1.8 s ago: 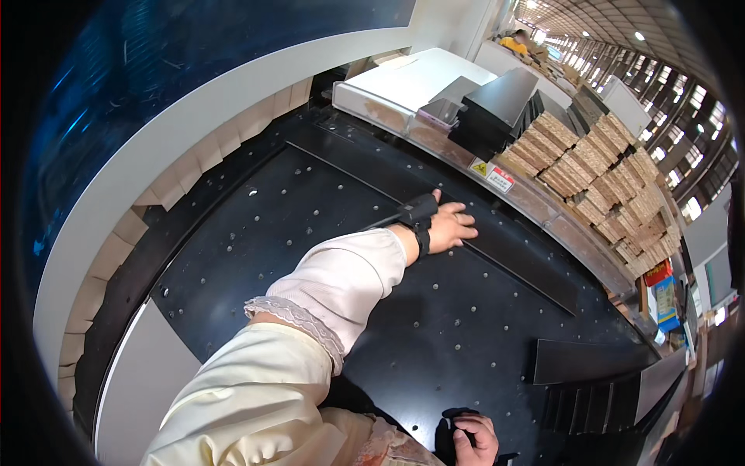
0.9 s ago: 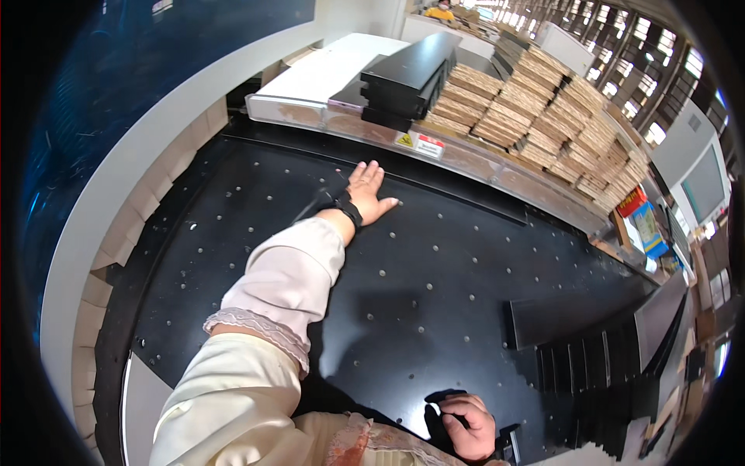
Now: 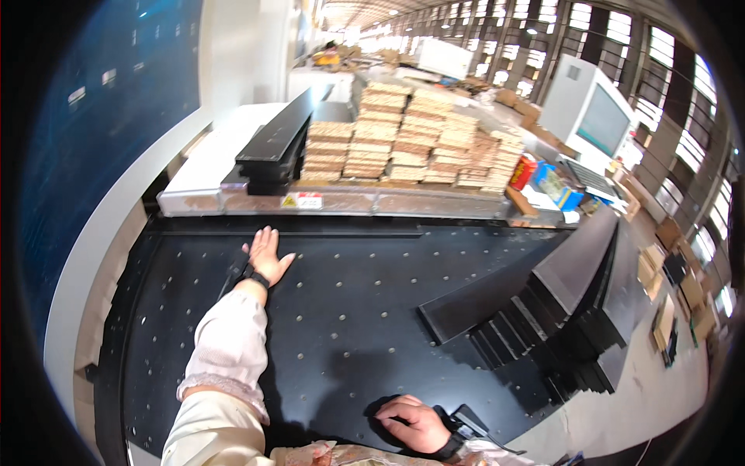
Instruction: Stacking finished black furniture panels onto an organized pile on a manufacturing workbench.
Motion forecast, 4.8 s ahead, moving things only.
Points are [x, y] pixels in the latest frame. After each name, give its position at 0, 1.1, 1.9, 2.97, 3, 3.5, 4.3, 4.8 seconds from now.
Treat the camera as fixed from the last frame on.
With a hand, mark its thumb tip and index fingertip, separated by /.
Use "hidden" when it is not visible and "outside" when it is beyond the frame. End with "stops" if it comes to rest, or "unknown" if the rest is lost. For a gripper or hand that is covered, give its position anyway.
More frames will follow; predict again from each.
long black furniture panel: [283, 228] [180, 238] stops
left hand: [292, 258]/[274, 231] [360, 404]/[365, 355] [371, 399]/[366, 342] [377, 397]/[367, 343] stops
right hand: [386, 423]/[381, 416] [330, 360]/[321, 353] [341, 361]/[328, 348] [346, 360]/[330, 348] stops

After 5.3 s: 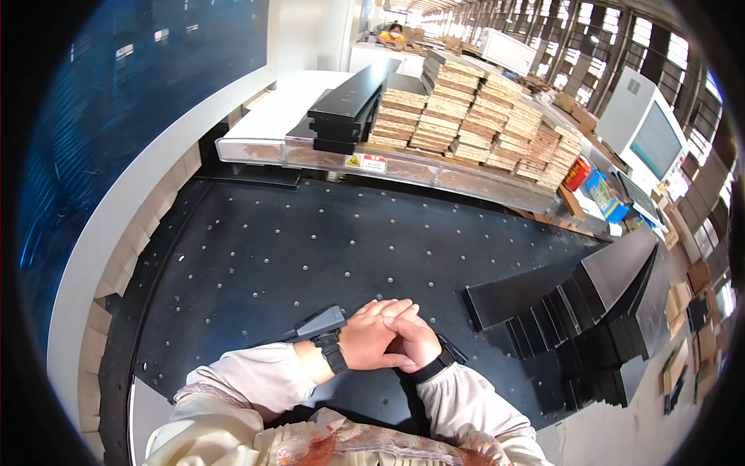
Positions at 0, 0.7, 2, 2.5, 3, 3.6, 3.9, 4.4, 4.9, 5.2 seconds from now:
left hand: [407, 361]/[413, 308] [406, 361]/[412, 306] [401, 367]/[410, 312] [403, 367]/[412, 310] [408, 361]/[416, 306] [378, 317]/[413, 309] [370, 315]/[410, 312] [362, 311]/[407, 313] [364, 312]/[407, 313] unknown
right hand: [391, 320]/[376, 306] [391, 320]/[376, 310] [386, 326]/[375, 314] [384, 323]/[369, 311] [407, 316]/[384, 306] [382, 327]/[371, 322] stops

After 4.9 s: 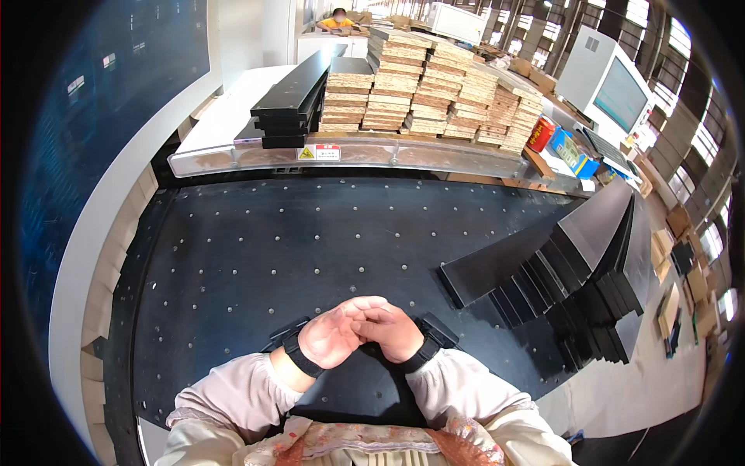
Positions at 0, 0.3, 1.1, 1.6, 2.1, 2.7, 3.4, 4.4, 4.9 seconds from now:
long black furniture panel: [169, 193] [169, 193] [169, 193] [169, 193] [169, 193] [169, 193] [379, 204] [347, 297] [284, 319]
right hand: [355, 325]/[347, 310] [357, 324]/[347, 315] [363, 322]/[350, 324] [367, 321]/[355, 319] [365, 322]/[354, 314] [365, 321]/[361, 297] [361, 322]/[356, 309] [361, 298]/[351, 303] [364, 284]/[357, 275]

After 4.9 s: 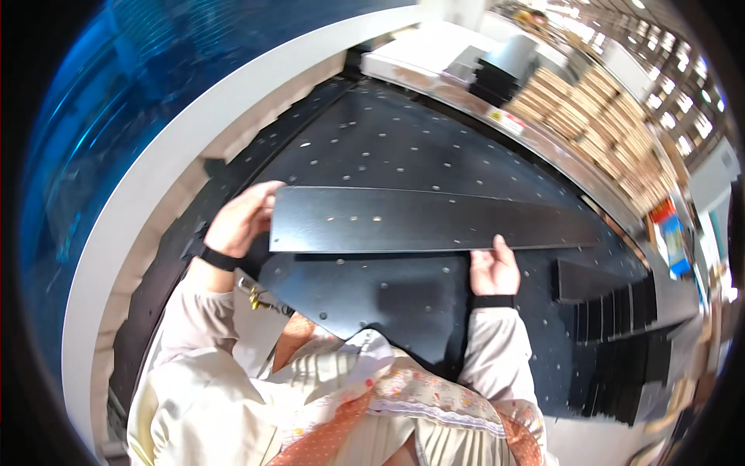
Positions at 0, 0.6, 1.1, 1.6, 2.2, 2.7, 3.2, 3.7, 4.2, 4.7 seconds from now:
long black furniture panel: [448, 223] [447, 225] [479, 218] [607, 277] [633, 397] [680, 350] stops
long black furniture panel: [600, 281] [600, 281] [600, 281] [600, 281] [600, 281] [600, 281] [600, 281] [576, 282] [560, 245] [485, 203]
left hand: [261, 191]/[279, 187] [283, 247]/[292, 203] [288, 252]/[296, 214] [418, 299]/[439, 261] [537, 442]/[543, 434] [601, 426]/[576, 442] [576, 319]/[574, 320] [542, 296]/[557, 255] [438, 218]/[459, 186] [428, 219]/[443, 171]
right hand: [498, 237]/[497, 228] [506, 241]/[502, 226] [535, 237]/[537, 220] [589, 321]/[616, 294] [628, 426]/[643, 412] [606, 453]/[623, 450] [623, 420]/[635, 415] [598, 421]/[611, 415] [540, 349]/[546, 342] [498, 302]/[511, 279]

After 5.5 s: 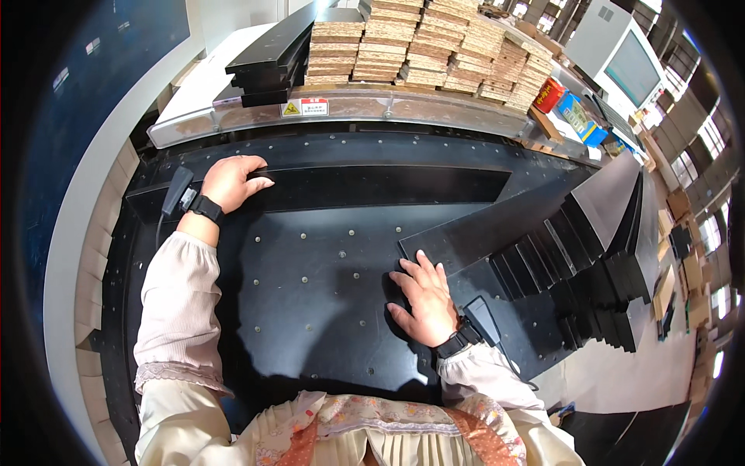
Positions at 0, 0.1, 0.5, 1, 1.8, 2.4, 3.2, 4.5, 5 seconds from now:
long black furniture panel: [324, 186] [325, 185] [305, 180] [281, 186] [273, 154] [271, 140] [283, 136] [213, 146] [213, 146]
left hand: [269, 183]/[263, 167] [272, 180]/[263, 166] [279, 173]/[267, 159] [295, 172]/[278, 158] [274, 168]/[274, 154] [274, 166]/[259, 143] [275, 173]/[257, 151] [352, 328]/[382, 298] [352, 333]/[384, 300]

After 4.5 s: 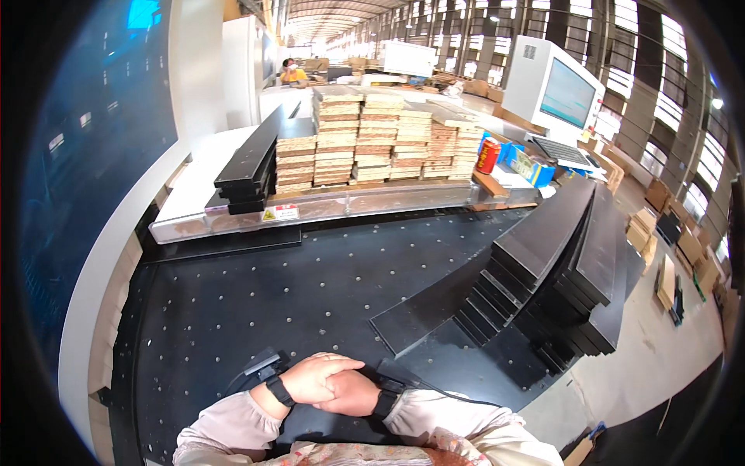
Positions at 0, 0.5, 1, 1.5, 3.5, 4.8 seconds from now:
left hand: [339, 392]/[361, 364] [339, 396]/[362, 366] [344, 393]/[364, 369] [351, 386]/[369, 367] [344, 392]/[365, 368] [341, 380]/[351, 352]
right hand: [317, 406]/[316, 396] [322, 405]/[326, 395] [324, 405]/[329, 393] [329, 403]/[337, 396] [327, 404]/[325, 392] [411, 413]/[406, 405]

